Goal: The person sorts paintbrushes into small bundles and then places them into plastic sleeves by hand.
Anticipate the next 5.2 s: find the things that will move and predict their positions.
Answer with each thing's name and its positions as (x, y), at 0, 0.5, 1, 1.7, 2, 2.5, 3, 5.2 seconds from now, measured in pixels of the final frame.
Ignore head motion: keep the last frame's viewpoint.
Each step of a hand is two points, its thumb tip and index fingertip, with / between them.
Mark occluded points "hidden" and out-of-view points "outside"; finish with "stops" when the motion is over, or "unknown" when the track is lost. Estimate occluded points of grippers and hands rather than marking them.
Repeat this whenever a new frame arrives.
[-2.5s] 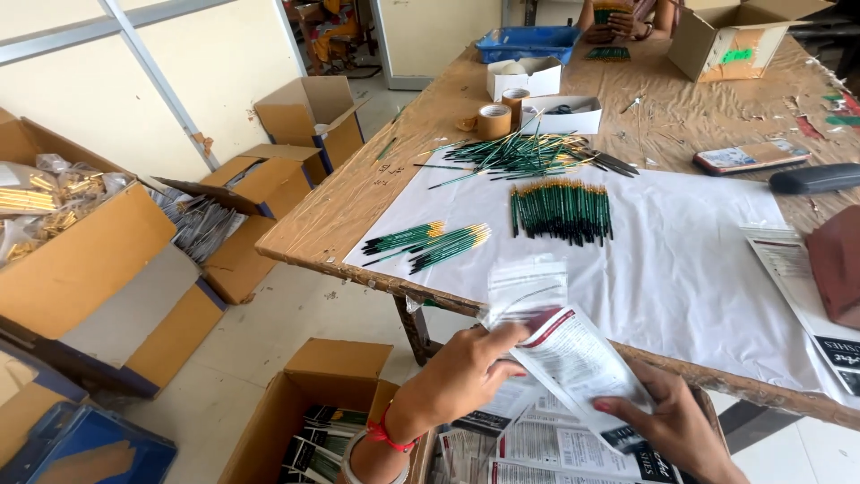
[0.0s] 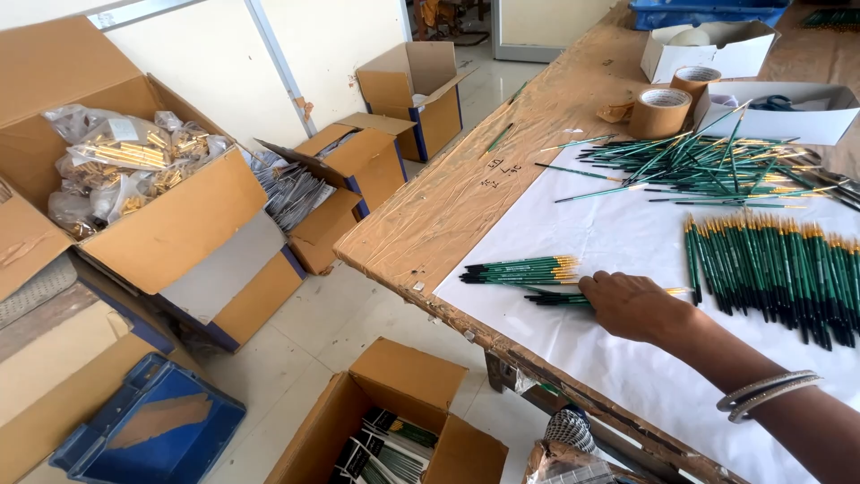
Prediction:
small bundle of green paintbrushes: (602, 297) (681, 258) (762, 381) hidden hidden hidden hidden hidden
small bundle of green paintbrushes: (521, 272) (521, 272) (521, 272) (521, 272) (521, 272) (521, 272) (521, 272) outside
right hand: (605, 303)/(592, 290) (629, 278)/(654, 290) (707, 338)/(721, 391) outside unknown

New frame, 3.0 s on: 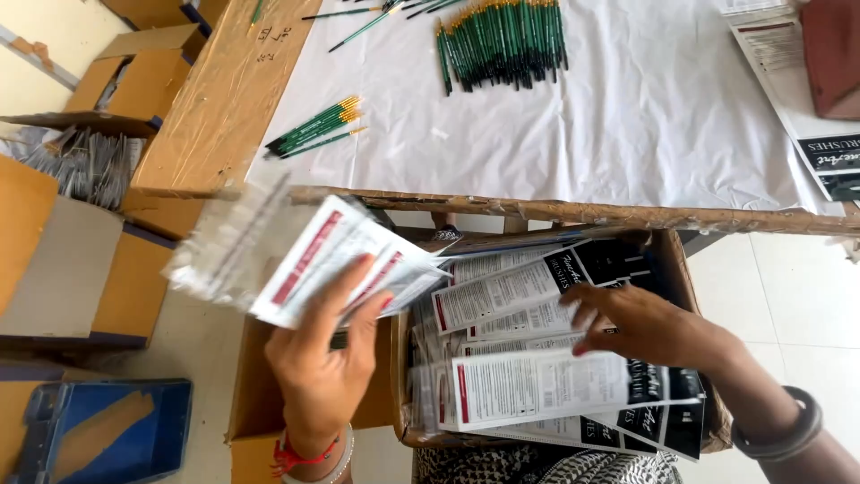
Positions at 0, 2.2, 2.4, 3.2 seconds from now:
small bundle of green paintbrushes: (314, 129) (621, 36) (776, 66) (696, 259)
bunch of printed plastic sleeves: (329, 266) hidden (551, 242) (596, 223)
right hand: (577, 344)/(561, 306) (575, 41)/(578, 71) (745, 29)/(727, 97) (661, 176)/(632, 181)

